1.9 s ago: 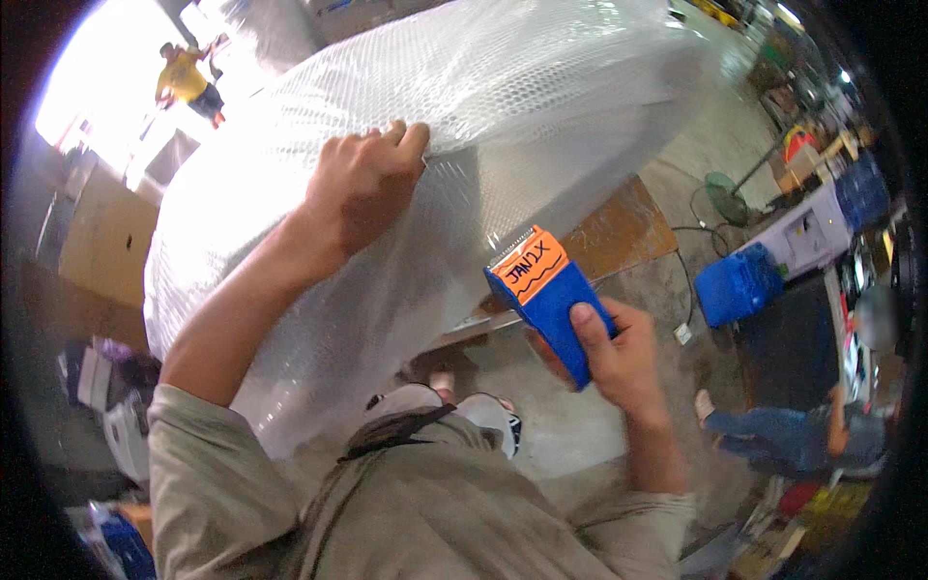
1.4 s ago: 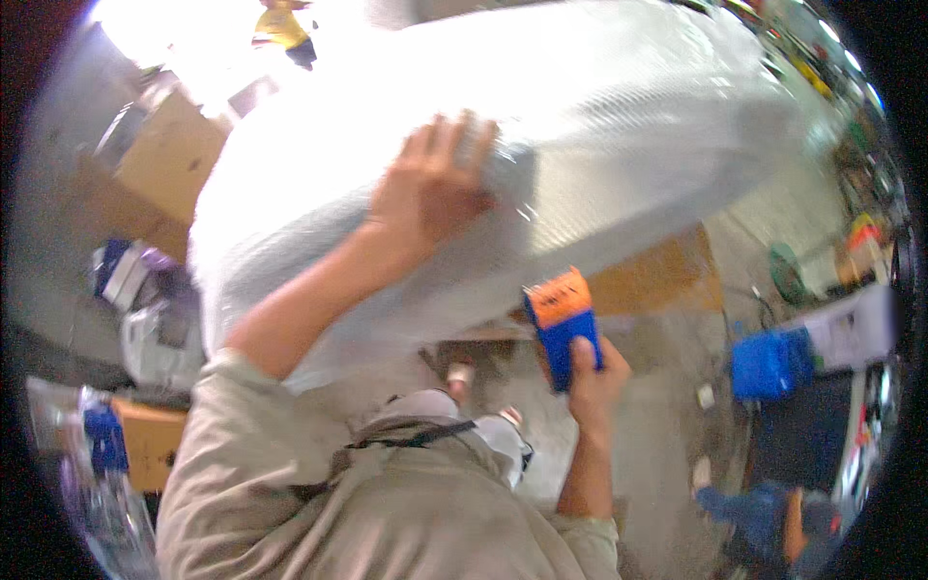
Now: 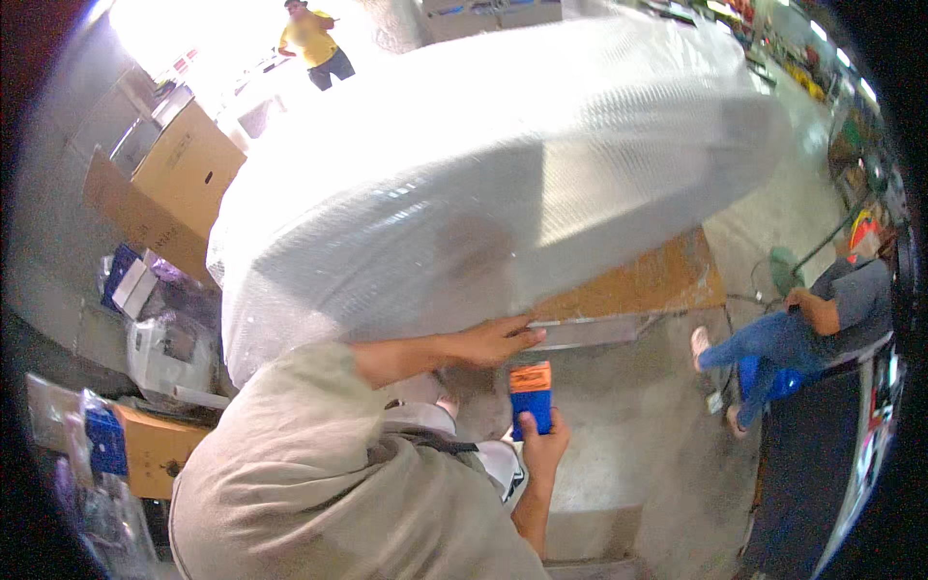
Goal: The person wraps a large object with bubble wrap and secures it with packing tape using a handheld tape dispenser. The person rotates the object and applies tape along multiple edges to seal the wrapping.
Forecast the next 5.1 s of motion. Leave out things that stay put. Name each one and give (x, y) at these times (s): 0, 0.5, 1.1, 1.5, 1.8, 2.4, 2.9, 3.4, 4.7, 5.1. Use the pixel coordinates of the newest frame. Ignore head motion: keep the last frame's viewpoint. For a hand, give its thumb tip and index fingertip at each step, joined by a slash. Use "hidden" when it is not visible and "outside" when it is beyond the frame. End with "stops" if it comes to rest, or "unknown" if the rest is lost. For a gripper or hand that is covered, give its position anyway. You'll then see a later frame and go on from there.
blue and orange tape dispenser: (531, 399) (380, 257) (382, 251) (423, 290) (454, 332) (472, 390) (458, 337) (467, 369) (304, 310) (275, 306)
large bubble-wrapped object: (471, 188) (334, 189) (370, 178) (372, 190) (401, 215) (402, 198) (431, 220) (446, 202) (298, 212) (288, 212)
left hand: (531, 346)/(532, 321) (366, 164)/(392, 149) (356, 180)/(377, 128) (370, 290)/(392, 197) (368, 228)/(374, 181) (379, 215)/(385, 184) (371, 232)/(388, 193) (431, 319)/(465, 304) (262, 122)/(270, 119) (273, 241)/(277, 202)
right hand: (519, 411)/(532, 411) (376, 304)/(424, 294) (389, 253)/(421, 295) (433, 295)/(450, 303) (465, 340)/(475, 347) (469, 408)/(480, 413) (455, 346)/(465, 353) (463, 362)/(472, 368) (299, 322)/(338, 337) (260, 305)/(298, 341)

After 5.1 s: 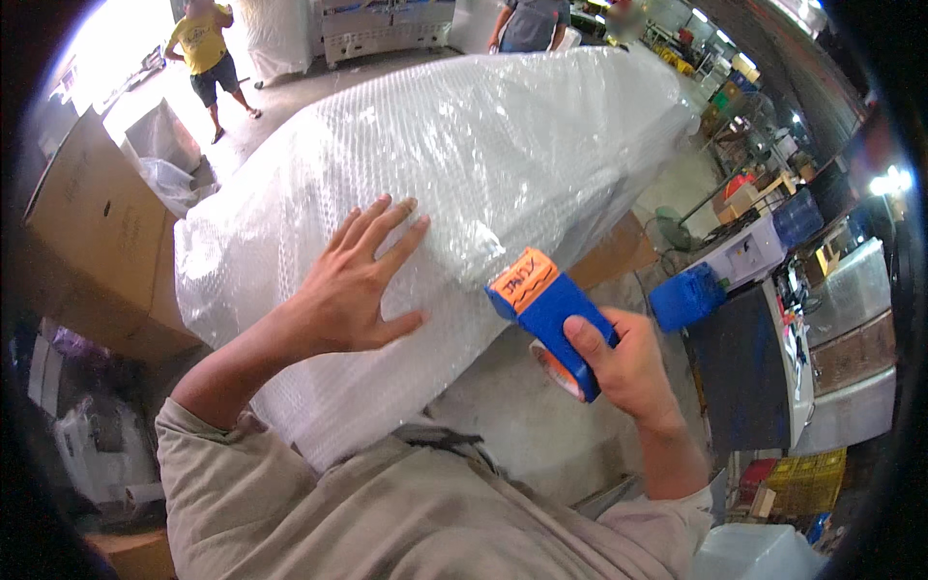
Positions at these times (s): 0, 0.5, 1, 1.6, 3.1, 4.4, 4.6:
blue and orange tape dispenser: (552, 319) (526, 362) (536, 369) (469, 385) (691, 186) (663, 65) (655, 72)
large bubble-wrapped object: (420, 217) (451, 254) (479, 294) (469, 241) (651, 123) (573, 116) (567, 119)
left hand: (399, 256)/(412, 203) (372, 322)/(384, 277) (429, 288)/(436, 262) (431, 369)/(455, 344) (664, 99)/(655, 91) (690, 144)/(674, 121) (690, 140)/(679, 125)
right hand: (563, 320)/(563, 346) (540, 370)/(535, 374) (544, 380)/(537, 378) (472, 389)/(483, 389) (662, 81)/(661, 71) (660, 65)/(663, 81) (638, 70)/(646, 87)

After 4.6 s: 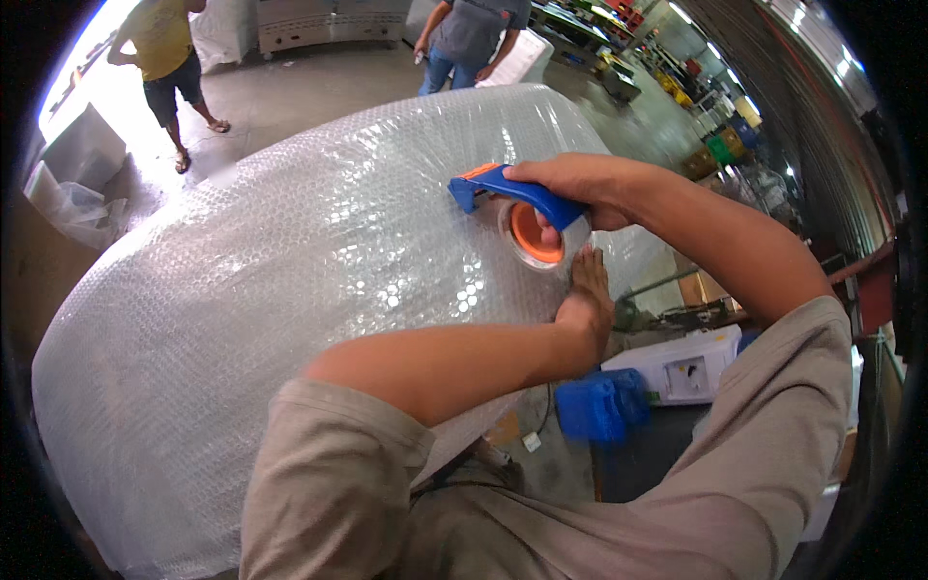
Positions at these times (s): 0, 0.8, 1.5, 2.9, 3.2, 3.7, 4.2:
blue and orange tape dispenser: (522, 209) (590, 418) (483, 396) (646, 346) (567, 366) (529, 375) (638, 322)
large bubble-wrapped object: (319, 290) (466, 309) (433, 278) (526, 311) (515, 297) (434, 259) (600, 308)
left hand: (598, 337)/(593, 292) (525, 338)/(542, 299) (451, 383)/(477, 353) (578, 311)/(595, 272) (571, 282)/(587, 264) (493, 361)/(508, 331) (667, 301)/(654, 295)
right hand: (498, 176)/(512, 220) (594, 433)/(588, 438) (480, 399)/(486, 399) (654, 345)/(638, 354) (572, 370)/(558, 372) (525, 374)/(531, 368) (639, 342)/(639, 327)

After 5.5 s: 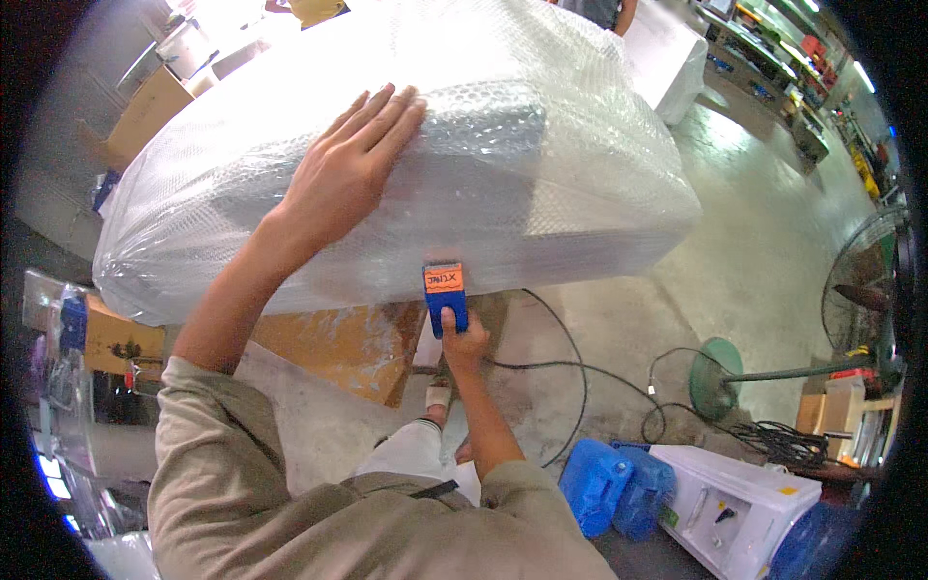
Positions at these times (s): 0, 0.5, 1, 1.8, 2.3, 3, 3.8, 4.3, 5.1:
blue and orange tape dispenser: (445, 297) (534, 376) (423, 10) (448, 5) (376, 35) (719, 186) (672, 224) (639, 271) (680, 139)
large bubble-wrapped object: (406, 167) (405, 161) (469, 165) (525, 98) (502, 116) (625, 63) (607, 95) (554, 137) (629, 43)
left hand: (404, 153)/(435, 108) (454, 295)/(452, 275) (526, 299)/(479, 299) (649, 178)/(628, 165) (663, 192)/(643, 174) (718, 148)/(709, 151) (674, 216)/(643, 169) (653, 261)/(637, 230) (651, 80)/(630, 43)
right hand: (442, 309)/(454, 313) (548, 370)/(551, 374) (444, 9)/outside (626, 104)/(632, 114) (405, 57)/(391, 36) (742, 186)/(732, 172) (691, 218)/(685, 223) (649, 261)/(646, 266) (699, 135)/(688, 142)

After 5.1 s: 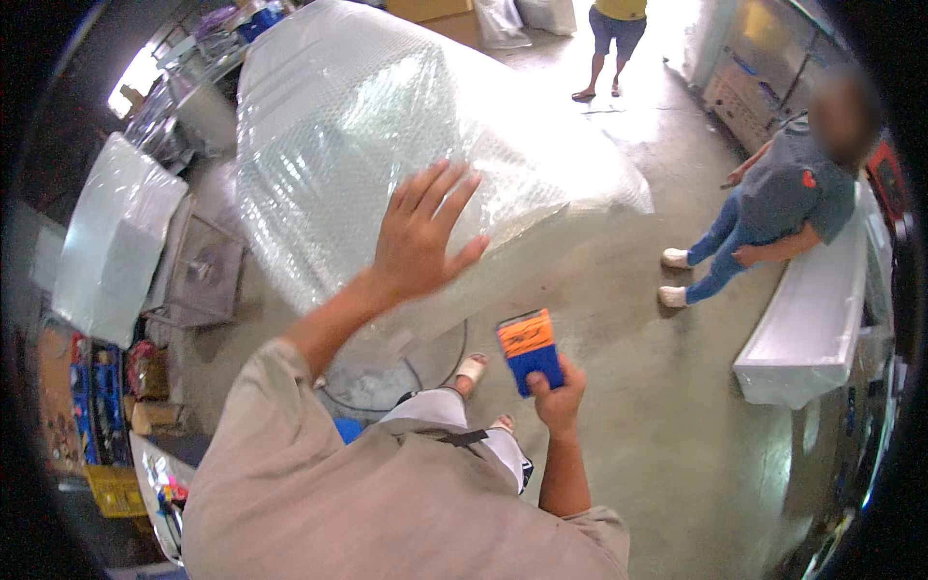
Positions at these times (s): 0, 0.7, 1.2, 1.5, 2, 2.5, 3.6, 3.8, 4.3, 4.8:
blue and orange tape dispenser: (529, 351) (674, 150) (317, 54) (328, 50) (328, 50) (314, 55) (488, 318) (488, 328) (545, 325) (521, 245)
large bubble-wrapped object: (406, 167) (419, 152) (394, 167) (425, 157) (421, 167) (382, 162) (411, 184) (416, 171) stops
left hand: (486, 243)/(471, 175) (562, 199)/(560, 179) (425, 258)/(385, 219) (427, 262)/(385, 221) (422, 264)/(386, 217) (453, 261)/(427, 210) (385, 167)/(377, 134) (470, 264)/(493, 227) (507, 301)/(506, 281) (517, 189)/(515, 201)
right hand: (528, 369)/(535, 365) (649, 148)/(666, 162) (323, 57)/(330, 27) (608, 185)/(596, 201) (612, 169)/(618, 168) (323, 65)/(339, 26) (493, 323)/(502, 336) (494, 337)/(503, 347) (547, 331)/(556, 336) (527, 269)/(545, 266)

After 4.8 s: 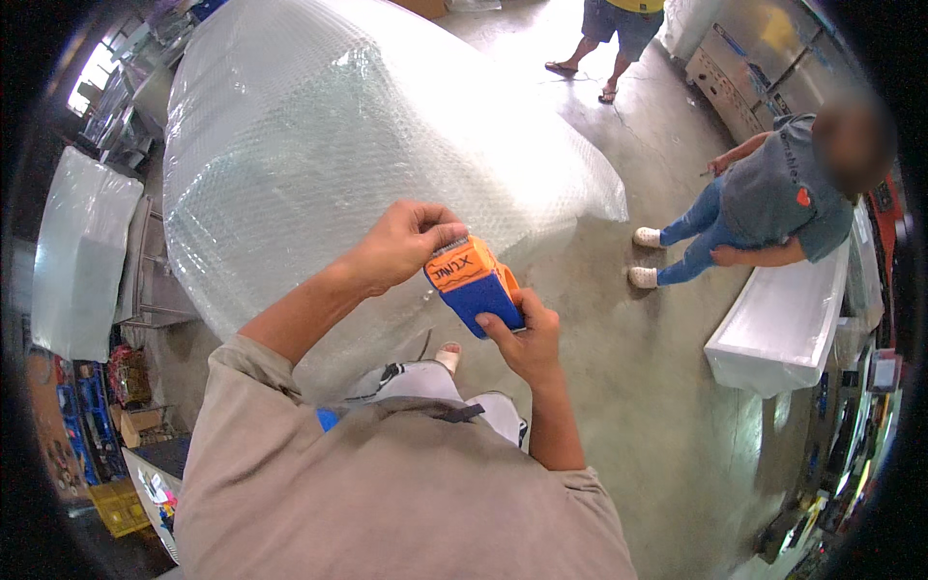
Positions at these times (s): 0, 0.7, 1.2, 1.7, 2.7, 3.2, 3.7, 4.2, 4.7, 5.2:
blue and orange tape dispenser: (474, 286) (490, 319) (276, 65) (251, 69) (251, 69) (251, 69) (366, 37) (495, 289) (459, 335) (455, 357)
large bubble-wrapped object: (362, 167) (372, 167) (355, 162) (369, 167) (361, 182) (358, 161) (337, 171) (348, 179) (372, 163) (375, 166)
left hand: (467, 230)/(466, 241) (452, 309)/(485, 281) (470, 317)/(490, 293) (460, 288)/(456, 227) (473, 280)/(447, 208) (460, 282)/(483, 242) (470, 286)/(488, 249) (453, 294)/(464, 265) (456, 289)/(493, 237) (407, 329)/(451, 288)
right hand: (480, 319)/(500, 310) (496, 325)/(505, 332) (282, 86)/(323, 65) (607, 221)/(586, 234) (518, 239)/(503, 248) (522, 220)/(528, 252) (355, 57)/(390, 67) (504, 281)/(487, 308) (472, 327)/(450, 343) (449, 359)/(468, 369)

